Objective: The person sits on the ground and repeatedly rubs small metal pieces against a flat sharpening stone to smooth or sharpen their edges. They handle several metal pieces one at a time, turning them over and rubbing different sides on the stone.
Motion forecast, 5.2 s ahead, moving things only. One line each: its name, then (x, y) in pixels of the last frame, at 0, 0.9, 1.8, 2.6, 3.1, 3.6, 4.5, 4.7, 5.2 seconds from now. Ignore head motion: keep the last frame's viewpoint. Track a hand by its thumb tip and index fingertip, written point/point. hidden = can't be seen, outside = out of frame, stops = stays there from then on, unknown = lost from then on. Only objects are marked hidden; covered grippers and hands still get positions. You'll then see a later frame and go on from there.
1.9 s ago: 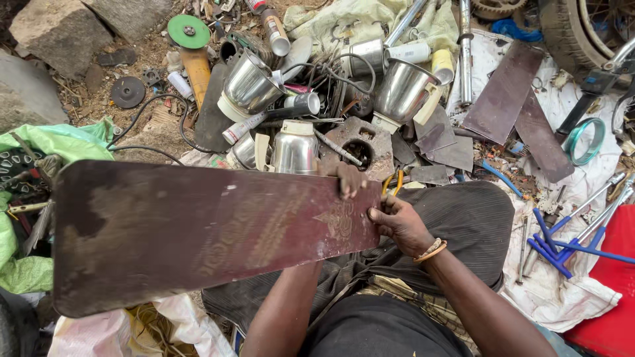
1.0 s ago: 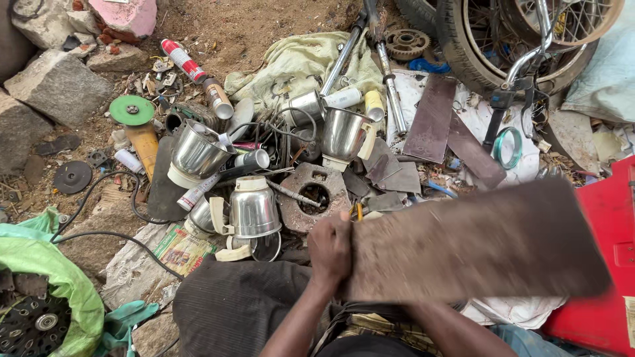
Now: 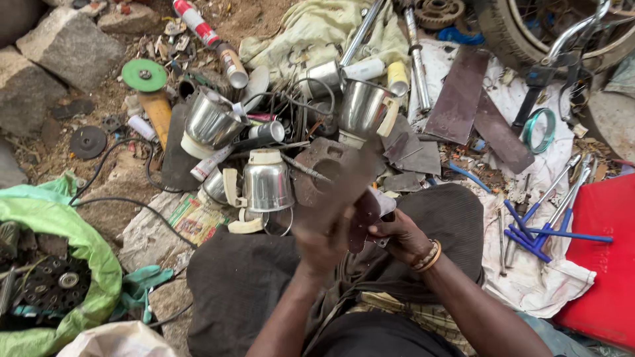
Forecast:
long maroon fan blade with gold pattern: (342, 188) (288, 217) (463, 91) stops
maroon blade end piece: hidden hidden (407, 232) (347, 226) (373, 211) (371, 247) (451, 232) (495, 218) (428, 253)
small maroon metal fragment: hidden hidden hidden hidden hidden (342, 256) (400, 203) (440, 184) (385, 176)
left hand: (344, 209)/(348, 200) (281, 196)/(290, 192) (400, 201)/(400, 201) (311, 185)/(333, 201) (379, 217)/(346, 177) (333, 241)/(345, 221) (400, 186)/(403, 192) (440, 166)/(442, 175) (386, 155)/(382, 164)
right hand: (377, 234)/(369, 207) (376, 246)/(368, 241) (418, 245)/(424, 211) (351, 233)/(362, 222) (371, 230)/(366, 218) (383, 243)/(357, 230) (443, 241)/(440, 223) (485, 231)/(487, 213) (435, 262)/(423, 250)

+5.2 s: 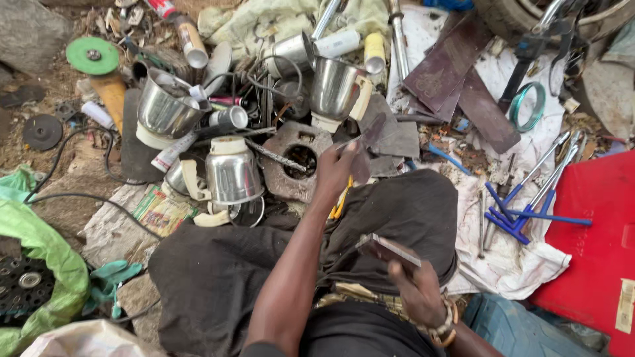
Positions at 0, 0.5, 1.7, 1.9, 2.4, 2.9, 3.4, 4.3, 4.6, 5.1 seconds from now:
maroon blade end piece: (389, 252) (342, 204) (308, 233) (318, 232) (345, 230) (356, 237) (362, 227) (373, 211) (367, 208) (371, 200)
small maroon metal fragment: (359, 162) (359, 142) stops
left hand: (351, 144)/(350, 152) (345, 198)/(338, 185) (256, 217)/(278, 178) (294, 240)/(289, 179) (319, 237)/(323, 183) (335, 231)/(341, 182) (349, 221)/(357, 186) (360, 188)/(360, 166) (360, 196)/(363, 197) (371, 212)/(363, 187)
right hand: (395, 262)/(385, 248) (352, 225)/(354, 192) (334, 202)/(323, 201) (342, 187)/(335, 191) (350, 216)/(347, 211) (365, 213)/(357, 209) (365, 199)/(349, 197) (378, 177)/(366, 196) (383, 180)/(375, 195) (381, 191)/(380, 186)

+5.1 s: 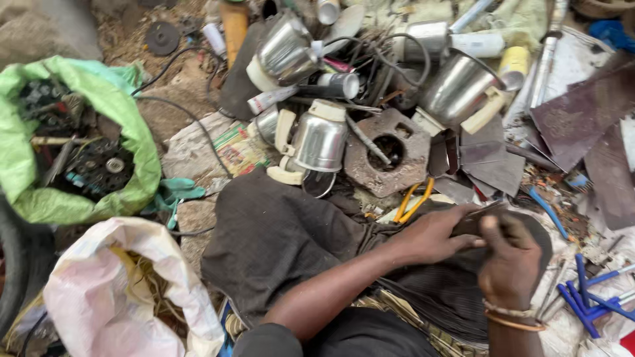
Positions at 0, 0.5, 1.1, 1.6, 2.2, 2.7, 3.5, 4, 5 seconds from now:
maroon blade end piece: (476, 222) (381, 209) hidden hidden hidden hidden hidden hidden hidden
dusty grey rounded fan blade piece: (239, 84) (239, 84) (240, 58) (319, 179) (345, 209) (334, 216) (326, 229) (322, 271) (417, 222)
left hand: (474, 236)/(472, 206) (76, 167)/(14, 157) (208, 82)/(205, 81) (254, 171)/(257, 164) (353, 188)/(371, 199) (317, 164)/(345, 197) (278, 156)/(307, 200) (333, 209)/(339, 244) (434, 268)/(410, 213)
right hand: (494, 218)/(493, 212) (367, 215)/(368, 206) (386, 243)/(384, 238) (411, 192)/(421, 148) (383, 229)/(383, 217) (381, 229)/(382, 214) (379, 248)/(386, 215) (356, 249)/(362, 234) (429, 238)/(416, 206)

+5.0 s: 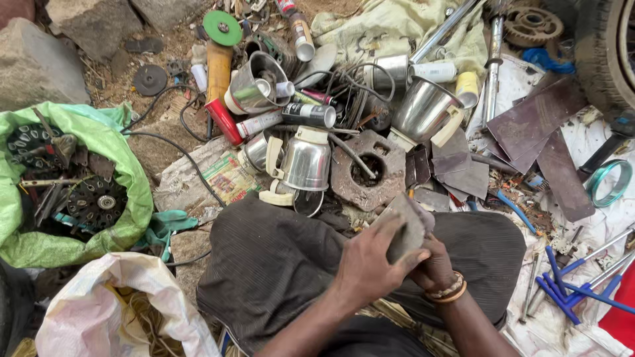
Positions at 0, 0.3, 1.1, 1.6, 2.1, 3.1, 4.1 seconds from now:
dusty grey rounded fan blade piece: (403, 228) (384, 220) (378, 225) (400, 218) (442, 178) stops
grey-purple blade end piece with holes: hidden (412, 236) (431, 289) (444, 327) (434, 235) (392, 234) (393, 256)
left hand: (422, 259)/(397, 215) (381, 239)/(382, 223) (396, 244)/(397, 227) (392, 181)/(391, 183) (405, 191)/(424, 214) (397, 237)/(381, 201) (376, 244)/(383, 242)
right hand: (415, 238)/(400, 212) (400, 250)/(392, 225) (398, 228)/(386, 228) (465, 312)/(452, 308) (439, 242)/(442, 218) (388, 243)/(398, 238) (398, 268)/(390, 258)

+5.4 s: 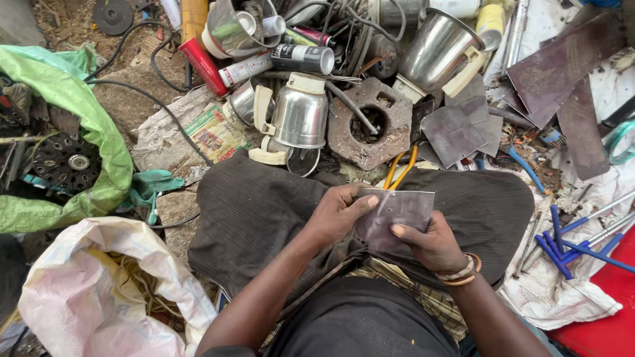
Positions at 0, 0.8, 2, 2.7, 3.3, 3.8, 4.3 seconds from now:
grey-purple blade end piece with holes: (396, 219) (465, 225) hidden (412, 232) (409, 208) (408, 192) (399, 197)
left hand: (373, 203)/(380, 200) (438, 161)/(428, 144) (458, 230)/(467, 185) (410, 185)/(424, 156) (463, 214)/(461, 171) (398, 168)/(395, 174) (390, 191)/(392, 186)
right hand: (397, 229)/(390, 214) (498, 232)/(448, 206) (449, 190)/(422, 184) (418, 198)/(411, 190) (440, 189)/(423, 179) (422, 161)/(406, 171) (437, 169)/(444, 191)

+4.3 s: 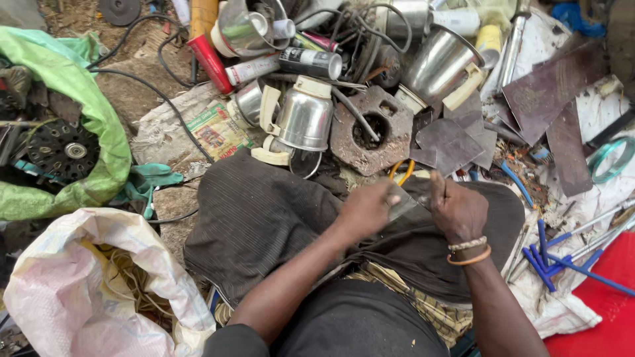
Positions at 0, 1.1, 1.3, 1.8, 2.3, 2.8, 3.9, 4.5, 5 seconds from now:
dusty grey rounded fan blade piece: (449, 146) (449, 146) (449, 146) (449, 146) (452, 144) (447, 147) (466, 135) (361, 179) outside
grey-purple blade end piece with holes: (401, 202) (292, 205) (364, 211) hidden hidden hidden hidden hidden hidden
left hand: (395, 195)/(397, 190) (277, 207)/(279, 194) (347, 206)/(346, 189) (310, 297)/(302, 297) (366, 300)/(363, 281) (307, 278)/(309, 274) (294, 260)/(301, 254) (288, 258)/(298, 256) unknown
right hand: (439, 177)/(443, 198) (309, 202)/(308, 184) (360, 215)/(364, 201) (436, 167)/(443, 149) (424, 175)/(435, 149) (455, 153)/(474, 141) (490, 144)/(492, 137) (369, 156)/(374, 144) outside

